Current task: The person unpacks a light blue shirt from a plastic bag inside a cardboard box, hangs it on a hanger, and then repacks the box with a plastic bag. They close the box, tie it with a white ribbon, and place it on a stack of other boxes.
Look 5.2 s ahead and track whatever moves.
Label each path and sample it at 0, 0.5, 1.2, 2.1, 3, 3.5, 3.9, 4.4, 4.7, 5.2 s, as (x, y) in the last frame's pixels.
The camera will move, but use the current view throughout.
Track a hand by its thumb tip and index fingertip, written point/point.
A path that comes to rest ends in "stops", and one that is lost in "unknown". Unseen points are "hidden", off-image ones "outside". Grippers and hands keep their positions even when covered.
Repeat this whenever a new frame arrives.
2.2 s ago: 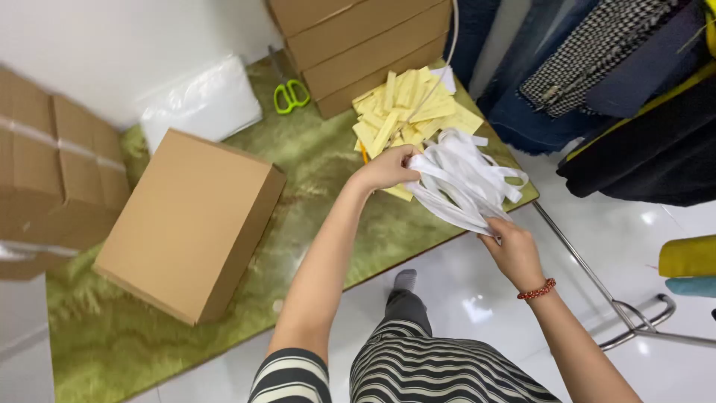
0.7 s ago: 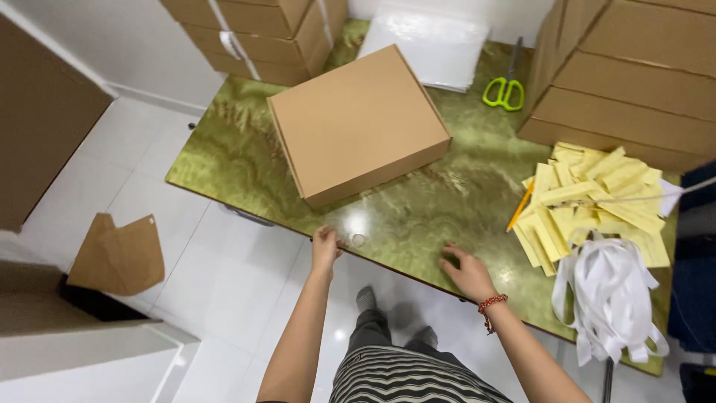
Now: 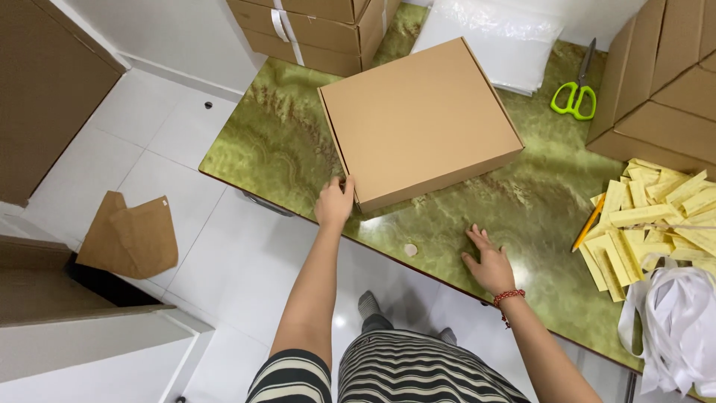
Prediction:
cardboard box with hinged lid: (420, 123) (393, 154) (374, 165) (385, 161) (361, 126) stops
clear plastic zip bag: hidden hidden hidden (374, 166) (374, 166) (374, 166) (365, 152) (359, 117) (361, 131) (386, 197)
light blue polo shirt: hidden hidden hidden hidden (349, 127) (349, 127) (349, 127) (348, 114) (345, 124) (354, 151)
left hand: (352, 176)/(343, 183) (312, 207)/(313, 217) (315, 244)/(322, 249) (294, 173)/(307, 163) (331, 82)/(313, 55) (331, 198)/(305, 143) (301, 178)/(284, 132) (277, 118)/(224, 90) (271, 118)/(252, 98) (298, 215)/(263, 200)
right hand: (463, 254)/(465, 232) (517, 196)/(500, 195) (470, 189)/(474, 201) (447, 172)/(459, 171) (448, 184)/(454, 177) (448, 180)/(454, 158) (429, 159)/(427, 141) (419, 98)/(424, 95) (430, 88)/(431, 85) (463, 193)/(463, 181)

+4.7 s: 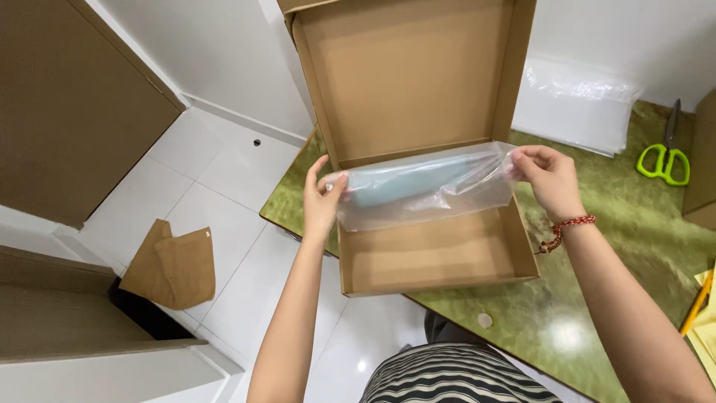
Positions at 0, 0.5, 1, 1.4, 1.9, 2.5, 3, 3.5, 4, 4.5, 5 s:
clear plastic zip bag: (425, 188) (451, 258) (450, 275) (457, 278) (454, 288) (443, 286) (450, 289) (452, 291) (462, 291) (475, 299) (467, 273)
light blue polo shirt: (411, 181) (417, 205) stops
left hand: (346, 178)/(327, 157) (368, 279)/(329, 259) (381, 388)/(378, 384) (395, 396)/outside outside (367, 391)/outside (376, 389)/outside (461, 395)/(444, 392) (451, 393)/(438, 380) (438, 327)/(425, 330) (424, 316)/(408, 313)
right hand: (514, 155)/(513, 152) (553, 270)/(551, 256) (557, 353)/(564, 342) outside outside (553, 357)/(549, 373) (589, 358)/(582, 375) (600, 363)/(593, 386) (614, 364)/(603, 390) (464, 376)/(464, 365) (424, 271)/(427, 256)

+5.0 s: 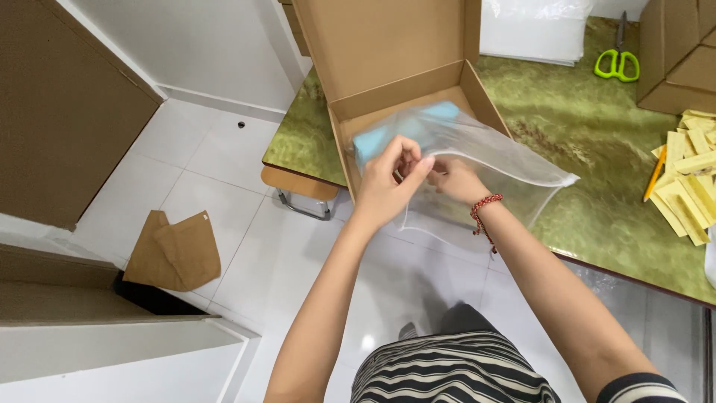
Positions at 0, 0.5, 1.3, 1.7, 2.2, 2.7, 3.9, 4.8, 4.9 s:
clear plastic zip bag: (459, 174) (463, 201) (464, 178) (469, 141) (442, 129) (419, 106) (434, 112) (410, 122) (407, 126)
light blue polo shirt: (405, 129) (413, 138) (414, 117) (415, 106) (425, 112) (444, 82) (448, 108) (513, 82) (524, 84)
left hand: (429, 160)/(415, 161) (354, 135)/(355, 142) (341, 125)/(328, 140) (323, 88)/(325, 112) (295, 99)/(294, 108) (265, 118)/(272, 116) (303, 31)/(311, 43) (277, 72)/(282, 81) (273, 77)/(277, 85)
right hand: (422, 174)/(422, 165) (406, 133)/(416, 150) (402, 104)/(410, 121) (414, 106)/(411, 117) (429, 119)/(420, 112) (449, 87)/(442, 85) (459, 108)/(438, 109) (517, 83)/(511, 85) (528, 83)/(520, 83)

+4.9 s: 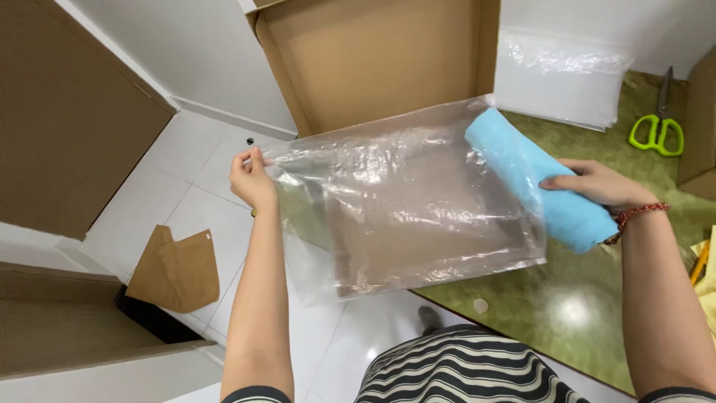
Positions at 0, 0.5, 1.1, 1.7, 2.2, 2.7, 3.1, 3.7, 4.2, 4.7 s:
clear plastic zip bag: (403, 201) outside stops
light blue polo shirt: (539, 179) (568, 189) (487, 323) outside outside outside outside outside outside outside
left hand: (254, 148)/(258, 156) (276, 171)/(248, 162) (496, 347)/(450, 283) outside/(613, 397) outside outside outside unknown
right hand: (544, 183)/(535, 172) (571, 199)/(573, 173) (489, 349)/(508, 292) outside outside outside outside outside outside outside

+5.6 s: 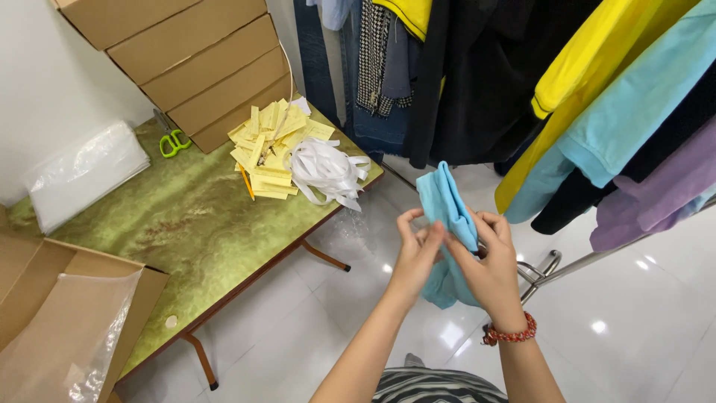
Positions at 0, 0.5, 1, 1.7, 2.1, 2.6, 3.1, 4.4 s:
light blue polo shirt: (450, 235) (477, 183) (502, 129) (481, 83) (437, 30) (446, 34) (474, 59) (473, 175)
silver wire hanger: hidden outside outside outside outside outside outside (611, 130)
left hand: (438, 225)/(423, 212) (491, 184)/(480, 153) (480, 85)/(453, 110) outside outside outside outside/(492, 15) (568, 130)/(562, 146)
right hand: (449, 238)/(464, 203) (486, 198)/(500, 160) (552, 120)/(558, 105) (591, 58)/(627, 36) outside outside outside (595, 165)/(618, 155)

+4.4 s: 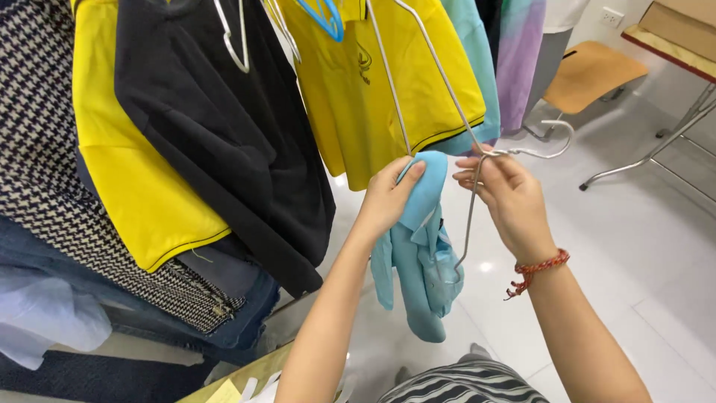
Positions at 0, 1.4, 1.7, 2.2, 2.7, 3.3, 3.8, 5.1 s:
light blue polo shirt: (418, 246) (403, 254) (421, 273) (401, 273) (411, 268) (429, 265) (436, 262) (436, 248)
silver wire hanger: (447, 140) (412, 214) (403, 226) (405, 229) (411, 229) (410, 203) (419, 214) (367, 222)
left hand: (421, 163)/(424, 171) (322, 210)/(332, 214) (343, 232)/(327, 207) (298, 216)/(298, 204) (295, 213)/(301, 200) (353, 221)/(345, 214) (371, 208)/(373, 200) (333, 232)/(333, 224)
right hand: (485, 162)/(473, 146) (426, 201)/(426, 209) (424, 216)/(418, 215) (427, 234)/(422, 231) (429, 236)/(431, 232) (415, 190)/(426, 207) (421, 198)/(413, 202) (607, 172)/(569, 179)

